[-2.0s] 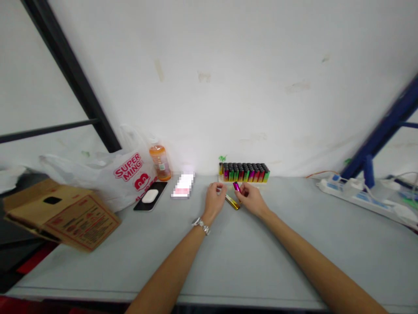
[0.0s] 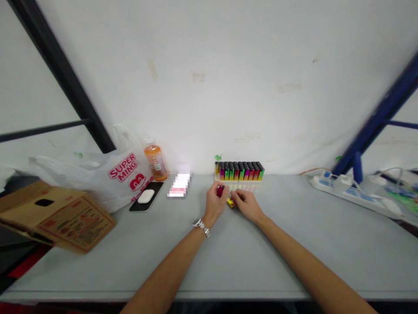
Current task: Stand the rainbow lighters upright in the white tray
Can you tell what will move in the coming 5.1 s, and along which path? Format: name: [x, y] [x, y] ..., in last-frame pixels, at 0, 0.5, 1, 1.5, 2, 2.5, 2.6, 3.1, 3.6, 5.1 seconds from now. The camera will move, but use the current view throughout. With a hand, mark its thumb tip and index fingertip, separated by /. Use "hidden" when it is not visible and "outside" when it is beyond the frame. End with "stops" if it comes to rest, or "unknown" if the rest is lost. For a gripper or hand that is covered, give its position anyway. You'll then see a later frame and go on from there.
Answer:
magenta rainbow lighter: [220, 191] [220, 191] [223, 192] [223, 193] [226, 197] [225, 201] [226, 201] [216, 171] [214, 166] hidden
left hand: [228, 187]/[226, 190] [227, 188]/[224, 198] [227, 191]/[226, 198] [228, 190]/[225, 199] [221, 186]/[227, 203] [215, 184]/[228, 203] [217, 185]/[227, 204] [200, 178]/[214, 187] [201, 178]/[211, 188] [206, 178]/[214, 190]
right hand: [231, 192]/[234, 203] [231, 192]/[234, 204] [230, 194]/[235, 205] [230, 195]/[234, 206] [230, 198]/[227, 192] [228, 206]/[222, 200] [228, 206]/[222, 200] [214, 169]/[219, 170] [211, 165]/[215, 162] [215, 165]/[214, 162]

